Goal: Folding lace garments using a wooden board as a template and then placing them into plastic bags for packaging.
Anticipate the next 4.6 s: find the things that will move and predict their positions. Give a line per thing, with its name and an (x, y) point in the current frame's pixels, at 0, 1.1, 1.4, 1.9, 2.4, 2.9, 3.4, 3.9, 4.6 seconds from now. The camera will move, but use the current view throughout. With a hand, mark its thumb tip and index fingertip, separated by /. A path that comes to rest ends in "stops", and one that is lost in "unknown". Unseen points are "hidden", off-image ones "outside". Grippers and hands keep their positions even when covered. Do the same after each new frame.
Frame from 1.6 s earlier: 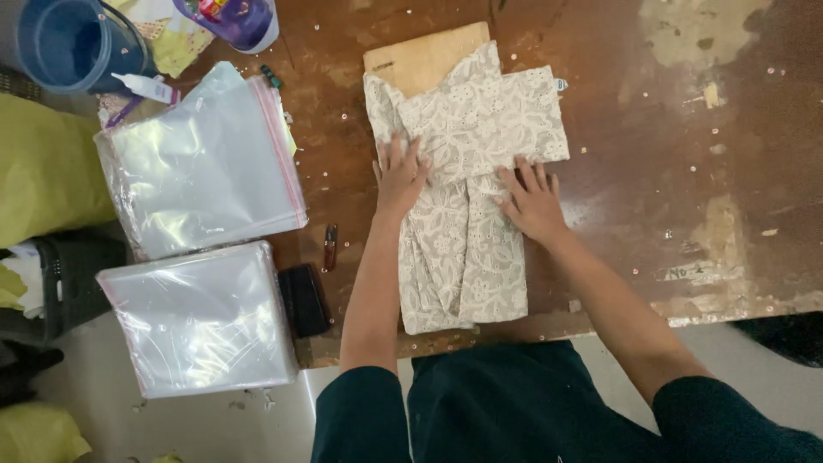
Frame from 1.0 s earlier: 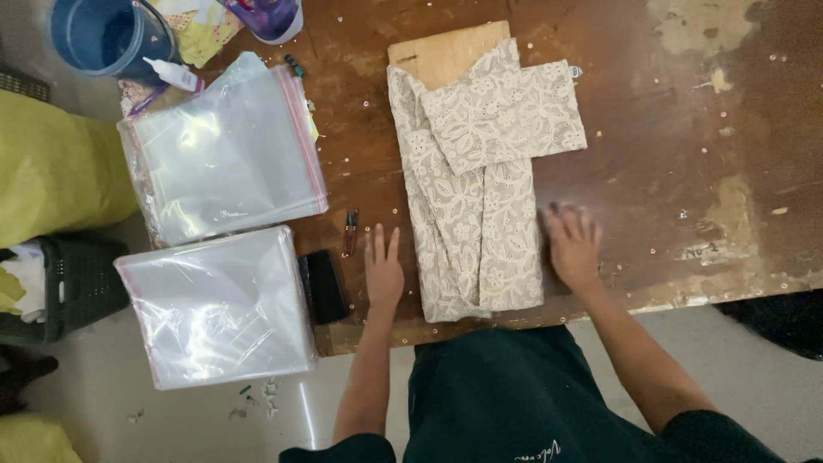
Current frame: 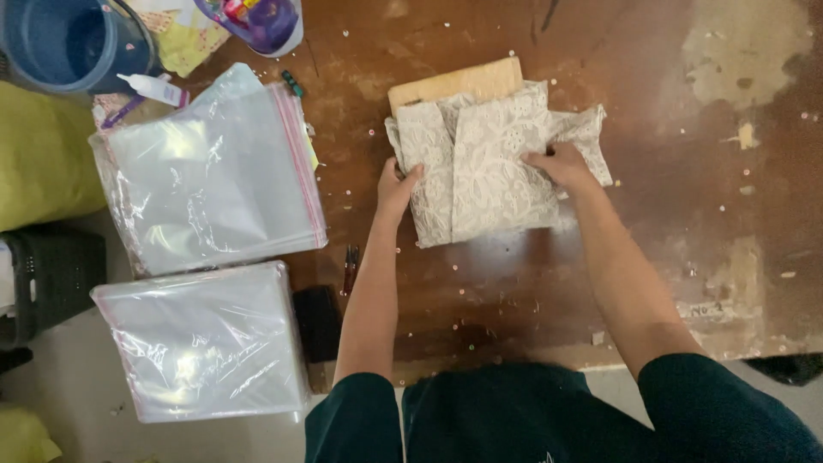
beige lace garment: (489, 167) (498, 266) (496, 274) (501, 278) (510, 264) (511, 260) (531, 281) (530, 285) (542, 292)
wooden folding board: (458, 87) (517, 342) (514, 346) (512, 345) (618, 353) (703, 289) stops
left hand: (427, 164)/(405, 156) (455, 324)/(456, 310) (449, 326)/(439, 321) (461, 331)/(445, 316) (485, 332)/(472, 318) (487, 326)/(467, 313) (502, 325)/(477, 291) (376, 242)/(374, 235) (433, 273)/(428, 272)
right hand: (521, 156)/(541, 155) (566, 287)/(569, 276) (557, 307)/(592, 273) (569, 354)/(580, 350) (661, 430)/(657, 426) (575, 233)/(589, 207) (557, 299)/(579, 262) (514, 295)/(550, 280) (530, 305)/(561, 290)

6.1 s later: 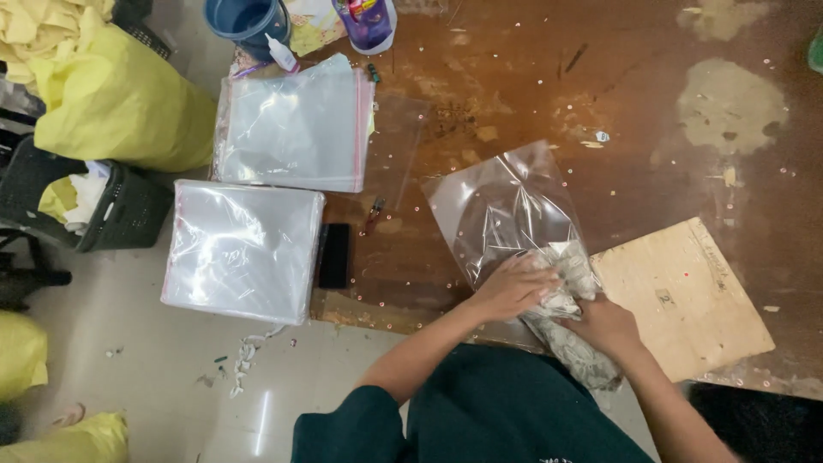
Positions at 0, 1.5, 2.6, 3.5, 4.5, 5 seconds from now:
beige lace garment: (572, 309) (540, 255) (537, 255) (547, 224) (534, 216) (530, 215)
clear plastic bag: (508, 225) (540, 248) (537, 248) (545, 228) (532, 229) (529, 229)
left hand: (548, 290)/(563, 283) (490, 220)/(481, 224) (516, 293)/(469, 264) (482, 258)/(478, 237) (476, 292)/(473, 285) (469, 284)/(473, 289)
right hand: (553, 323)/(572, 315) (548, 291)/(552, 272) (566, 303)/(595, 279) (558, 290)/(575, 279) (528, 303)/(535, 289) (476, 304)/(473, 298)

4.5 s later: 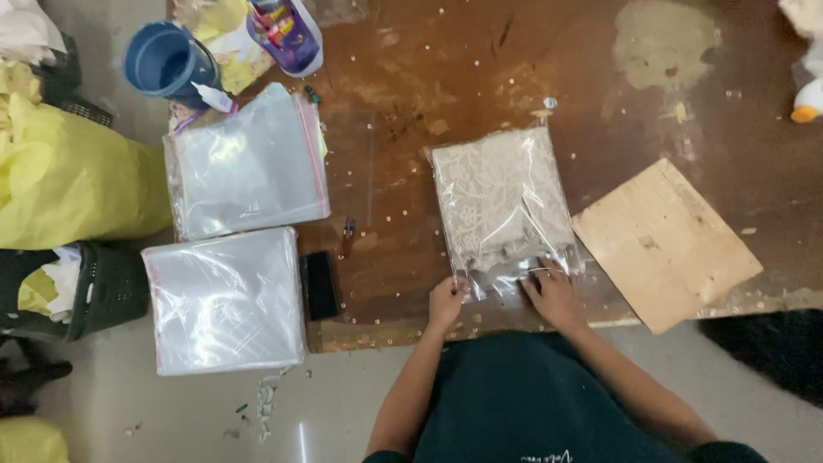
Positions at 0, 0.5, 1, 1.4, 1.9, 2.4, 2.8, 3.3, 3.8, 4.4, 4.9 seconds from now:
beige lace garment: (502, 195) (499, 194) (502, 190) (501, 195) (497, 204) (522, 180) (495, 207) (495, 194) (494, 142) hidden hidden
clear plastic bag: (503, 208) (501, 209) (504, 203) (501, 205) (495, 203) (521, 178) (495, 207) (496, 195) (494, 142) hidden hidden
left hand: (465, 282)/(462, 275) (458, 275)/(464, 278) (431, 265)/(432, 250) (455, 284)/(454, 286) (447, 251)/(438, 255) (538, 254)/(540, 245) (494, 230)/(489, 205) (497, 213)/(494, 191) (452, 168)/(455, 155) (481, 262)/(478, 246) (535, 367)/(554, 352)
right hand: (517, 281)/(522, 265) (469, 294)/(464, 288) (808, 294)/(811, 297) (568, 280)/(563, 277) (566, 243)/(569, 243) (504, 268)/(509, 265) (508, 233)/(506, 207) (504, 214)/(504, 191) (499, 198)/(474, 196) (507, 198)/(504, 190) (580, 384)/(588, 377)

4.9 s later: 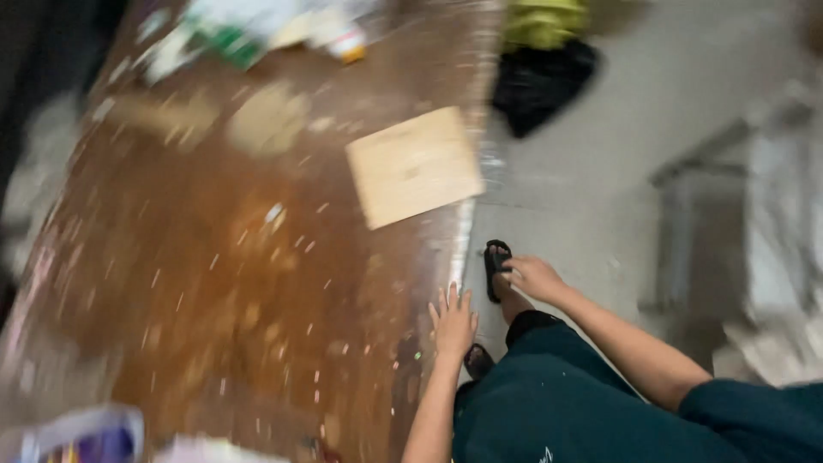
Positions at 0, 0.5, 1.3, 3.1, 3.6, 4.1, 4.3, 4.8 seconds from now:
beige lace garment: hidden outside outside (157, 304) (153, 239) (297, 280) (295, 281) (308, 277)
left hand: (474, 318)/(466, 296) (790, 460)/(807, 450) outside outside outside (329, 426)/(336, 422) (337, 430)/(347, 425) (369, 432)/(379, 429)
right hand: (504, 280)/(502, 270) outside outside unknown

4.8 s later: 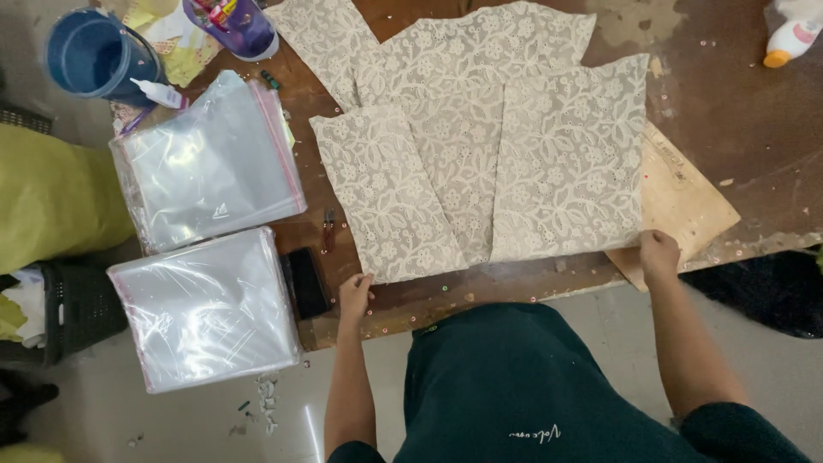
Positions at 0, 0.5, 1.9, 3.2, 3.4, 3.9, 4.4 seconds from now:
wooden folding board: (669, 206) (668, 204) (449, 43) stops
beige lace garment: (481, 148) (485, 148) (465, 140) (468, 151) (487, 139) (458, 111) (496, 138)
left hand: (370, 275)/(374, 280) (486, 254)/(489, 228) (414, 117)/(403, 105) (444, 231)/(445, 215) (443, 222)/(447, 214) (377, 229)/(362, 215) (454, 232)/(445, 201)
right hand: (648, 243)/(648, 249) (666, 187)/(710, 177) (450, 116)/(449, 89) (438, 171)/(447, 144) (457, 162)/(469, 137) (309, 111)/(320, 91) (480, 130)/(500, 115)

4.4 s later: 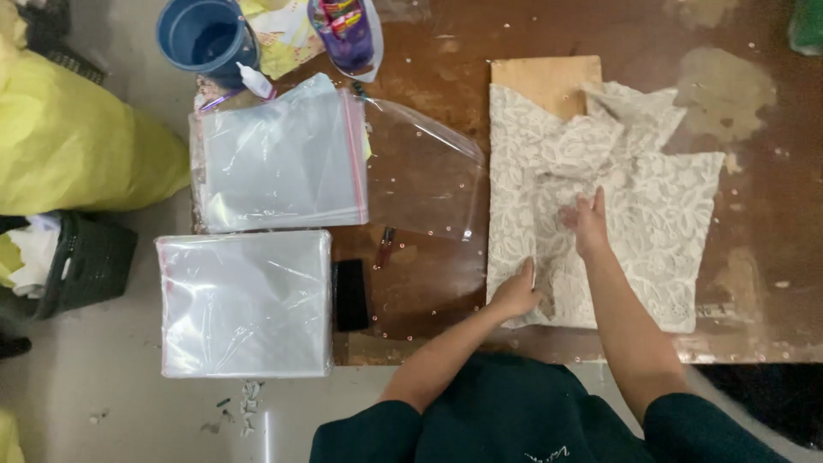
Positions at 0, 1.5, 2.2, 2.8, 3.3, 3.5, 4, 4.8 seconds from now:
beige lace garment: (592, 212) (603, 205) (607, 226) (605, 217) (589, 212) (587, 203) (580, 203) (562, 193)
left hand: (541, 296)/(532, 261) (548, 327)/(559, 299) (551, 350)/(557, 314) (595, 246)/(605, 229) (688, 278)/(693, 280) (588, 288)/(588, 284) (571, 290)/(570, 284) (569, 307)/(558, 308)
right hand: (576, 201)/(594, 191) (663, 124)/(665, 133) (611, 291)/(614, 281) (659, 259)/(661, 250) (682, 184)/(683, 173) (574, 191)/(581, 186) (576, 185)/(577, 184) (535, 193)/(532, 178)

